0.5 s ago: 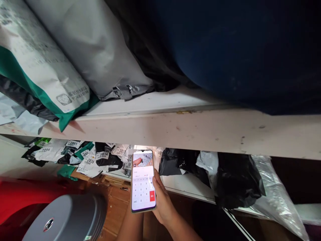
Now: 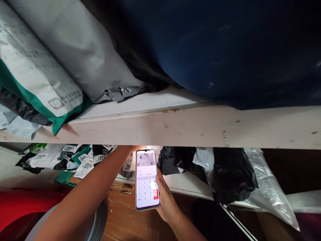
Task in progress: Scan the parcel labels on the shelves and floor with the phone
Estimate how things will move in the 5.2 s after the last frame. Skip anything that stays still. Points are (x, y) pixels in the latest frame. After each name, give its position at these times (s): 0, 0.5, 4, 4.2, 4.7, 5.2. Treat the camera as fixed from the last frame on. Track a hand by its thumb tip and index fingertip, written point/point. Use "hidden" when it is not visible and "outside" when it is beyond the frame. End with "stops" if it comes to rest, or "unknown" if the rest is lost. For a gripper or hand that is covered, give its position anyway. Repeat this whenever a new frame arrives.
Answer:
smartphone with lit screen: (147, 179) (147, 179) (147, 187) stops
right hand: (156, 173)/(151, 163) (156, 173)/(149, 164) (151, 200)/(147, 171) (145, 199)/(147, 173) (147, 197)/(149, 170) (147, 199)/(149, 170)

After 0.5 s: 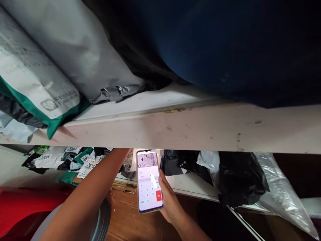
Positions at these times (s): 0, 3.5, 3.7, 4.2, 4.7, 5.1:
smartphone with lit screen: (149, 181) (149, 190) stops
right hand: (158, 175)/(151, 166) (153, 204)/(149, 172) (148, 203)/(149, 175) (150, 201)/(152, 172) (150, 203)/(151, 172) (157, 196)/(151, 172)

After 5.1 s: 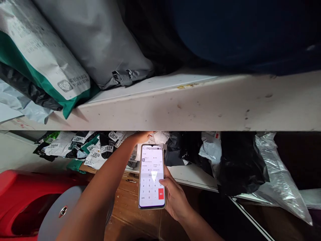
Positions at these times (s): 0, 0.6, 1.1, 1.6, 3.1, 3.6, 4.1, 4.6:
smartphone with lit screen: (151, 176) (153, 175) (153, 175) (156, 180) (146, 187) (143, 191) stops
small white plastic parcel with label: (156, 139) (157, 138) (158, 138) (155, 141) (149, 144) (148, 146) stops
right hand: (160, 180)/(154, 160) (149, 195)/(154, 161) (149, 197)/(154, 161) (159, 170)/(156, 162) (149, 216)/(143, 171) (148, 226)/(139, 174) (150, 227)/(140, 176) (151, 223)/(141, 173)

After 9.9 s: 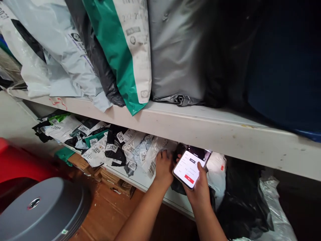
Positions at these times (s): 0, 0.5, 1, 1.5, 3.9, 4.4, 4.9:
smartphone with lit screen: (191, 166) (195, 169) (187, 177) (172, 178) (165, 193) (167, 197) (200, 191)
left hand: (170, 159)/(171, 152) (168, 164)/(165, 151) (165, 160)/(161, 150) (161, 157)/(161, 153) unknown
right hand: (195, 160)/(188, 154) (195, 162)/(194, 156) (191, 172)/(187, 167) (186, 176)/(176, 166) (174, 225)/(164, 171) (187, 237)/(161, 177) (221, 210)/(197, 170)

